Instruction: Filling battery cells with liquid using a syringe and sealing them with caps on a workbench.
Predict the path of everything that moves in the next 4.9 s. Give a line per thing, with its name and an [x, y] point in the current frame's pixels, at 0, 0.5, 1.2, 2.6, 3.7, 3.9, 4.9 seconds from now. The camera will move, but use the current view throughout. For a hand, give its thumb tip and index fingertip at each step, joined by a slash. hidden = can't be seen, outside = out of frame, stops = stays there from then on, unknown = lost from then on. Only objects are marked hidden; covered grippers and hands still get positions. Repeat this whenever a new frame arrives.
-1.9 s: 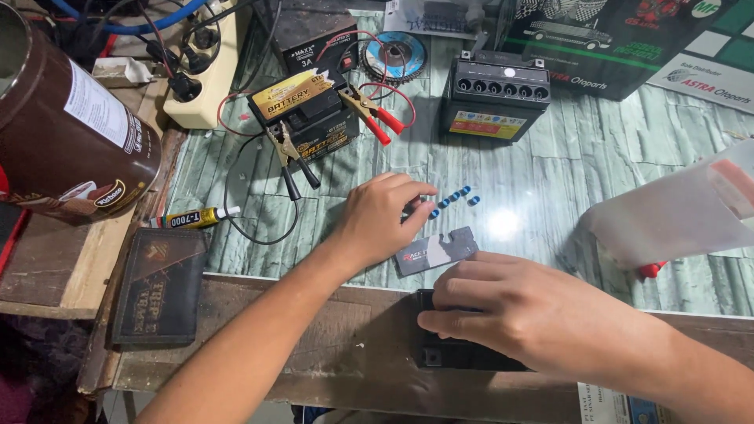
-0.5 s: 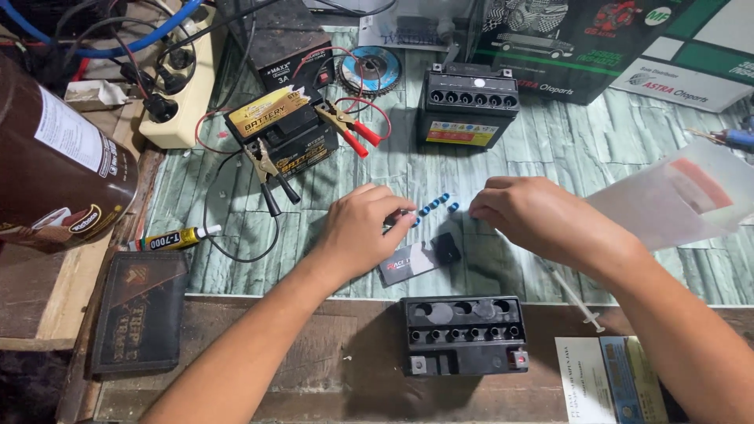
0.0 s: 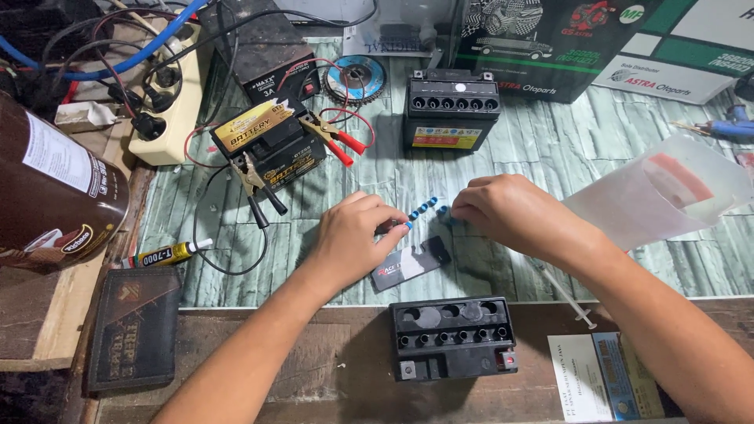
thin clear syringe with needle: [563, 293] [563, 293] [563, 293] hidden [643, 306] [596, 311] [558, 336]
left hand: [403, 228]/[404, 223] [410, 227]/[411, 224] [401, 219]/[408, 209] [403, 207]/[408, 205] [423, 224]/[425, 224] [421, 223]/[423, 222] [541, 337]/[522, 331]
right hand: [460, 212]/[465, 217] [451, 215]/[455, 215] [448, 224]/[445, 223] [567, 301]/[573, 279] [676, 308]/[676, 268] [599, 307]/[607, 279] [572, 346]/[552, 326]

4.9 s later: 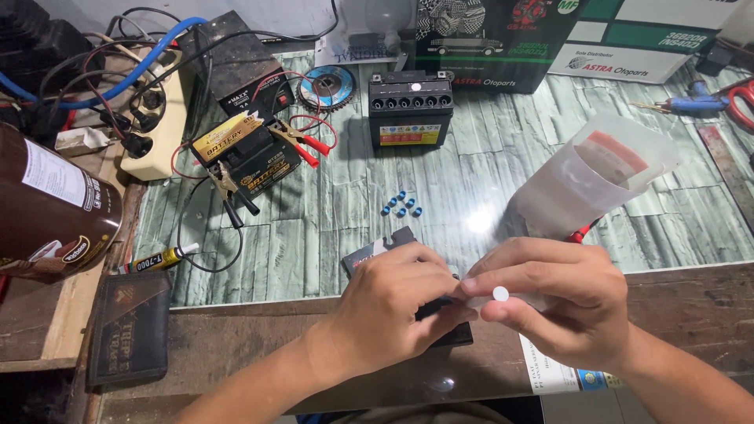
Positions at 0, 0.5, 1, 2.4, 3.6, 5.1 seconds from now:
thin clear syringe with needle: [484, 299] [484, 293] [495, 291] [496, 281] [503, 279] outside
left hand: [470, 301]/[457, 299] [476, 307]/[463, 303] [476, 306]/[464, 306] [405, 259]/[429, 269] stops
right hand: [483, 302]/[470, 287] [488, 287]/[483, 285] [519, 273]/[508, 266] [483, 304]/[559, 236] [483, 301]/[580, 234] outside

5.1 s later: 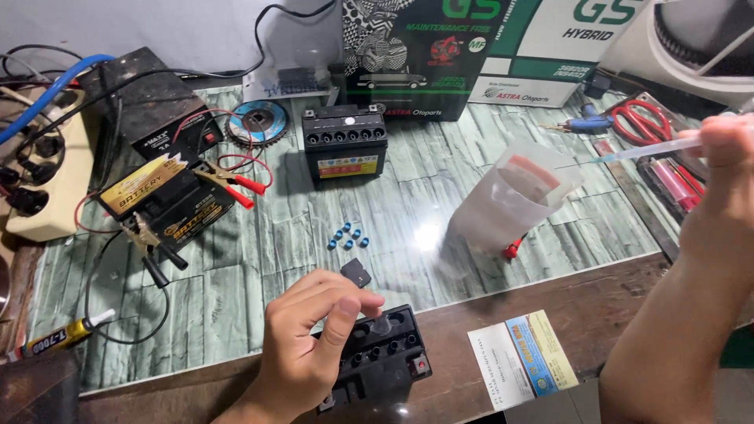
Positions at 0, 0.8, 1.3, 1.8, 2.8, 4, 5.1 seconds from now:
thin clear syringe with needle: [666, 147] [660, 145] [651, 148] [586, 199] [435, 318] [443, 314] [447, 301]
left hand: [352, 299]/[381, 308] [353, 296]/[381, 306] [352, 296]/[381, 306] [352, 296]/[380, 308] [424, 331]/[423, 313] [423, 332]/[420, 333] [351, 299]/[371, 280]
right hand: [723, 125]/[703, 132] [657, 119]/[680, 136] [656, 125]/[718, 109] unknown

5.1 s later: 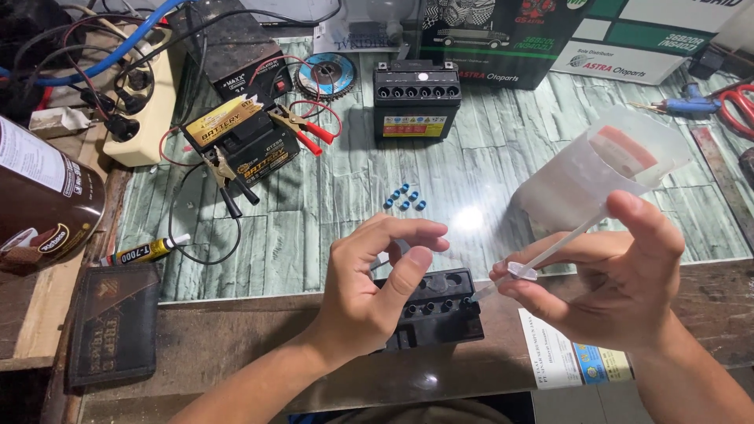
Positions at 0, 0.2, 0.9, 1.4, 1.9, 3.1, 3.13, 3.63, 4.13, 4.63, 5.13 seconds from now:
thin clear syringe with needle: [525, 269] [526, 269] [532, 268] [594, 248] outside outside outside outside [683, 246] [513, 277] [476, 289]
left hand: [426, 252]/[445, 237] [424, 252]/[446, 239] [426, 251]/[449, 240] [423, 252]/[446, 242] [420, 253]/[443, 245] [422, 252]/[447, 245] [422, 252]/[447, 245] [423, 250]/[447, 247] [430, 257]/[445, 252] [442, 269]/[451, 267] [477, 311]/[461, 297]
right hand: [511, 287]/[613, 201] [513, 289]/[615, 202] [516, 282]/[632, 198] [596, 271]/[572, 255] outside outside outside outside [706, 277]/[676, 245] [515, 280]/[556, 252] [474, 300]/[496, 268]

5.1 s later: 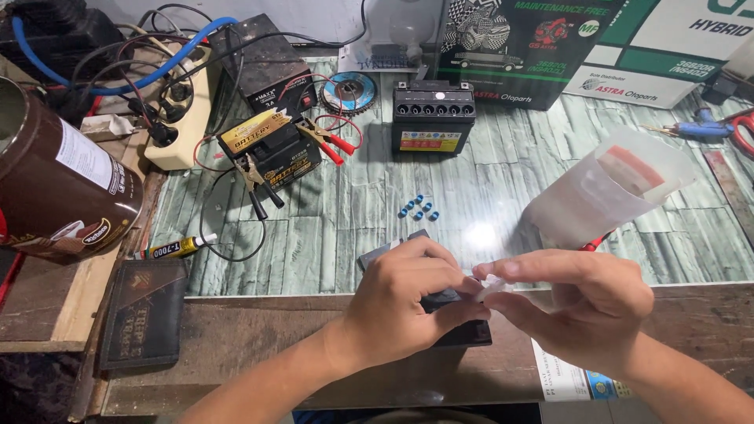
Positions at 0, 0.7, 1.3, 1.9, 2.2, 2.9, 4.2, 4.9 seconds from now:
thin clear syringe with needle: [489, 289] [491, 285] [500, 280] [504, 280] [508, 278] [510, 279] [529, 289] [672, 208]
left hand: [489, 310]/[474, 297] [486, 309]/[475, 297] [487, 306]/[473, 300] [488, 308]/[472, 300] [486, 306]/[471, 296] [490, 309]/[474, 296] [490, 309]/[478, 298] [488, 303]/[485, 264]
right hand: [486, 299]/[508, 268] [509, 280]/[546, 268] [537, 258]/[587, 251] [566, 237]/[624, 236] [524, 293]/[563, 203] [490, 305]/[492, 242] [506, 317]/[621, 253] unknown

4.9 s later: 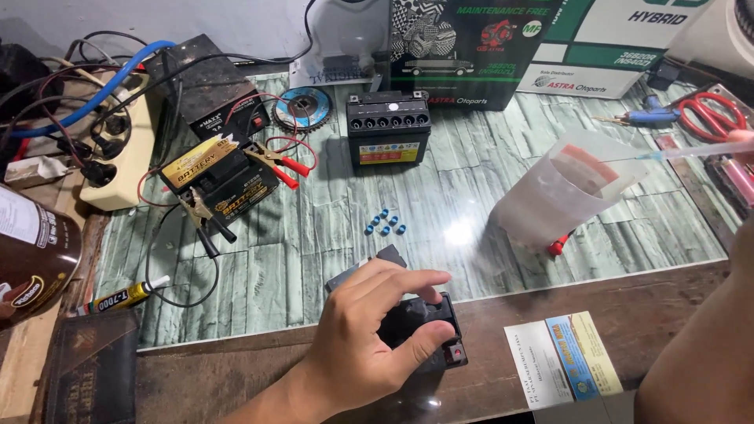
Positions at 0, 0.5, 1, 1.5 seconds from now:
thin clear syringe with needle: [624, 202] [695, 147] [687, 145] [683, 139]
translucent plastic measuring jug: [562, 192] [562, 192] [562, 192] [585, 179]
left hand: [450, 326]/[445, 283] [446, 322]/[440, 271] [474, 251]/[474, 201] [569, 238]/[595, 160]

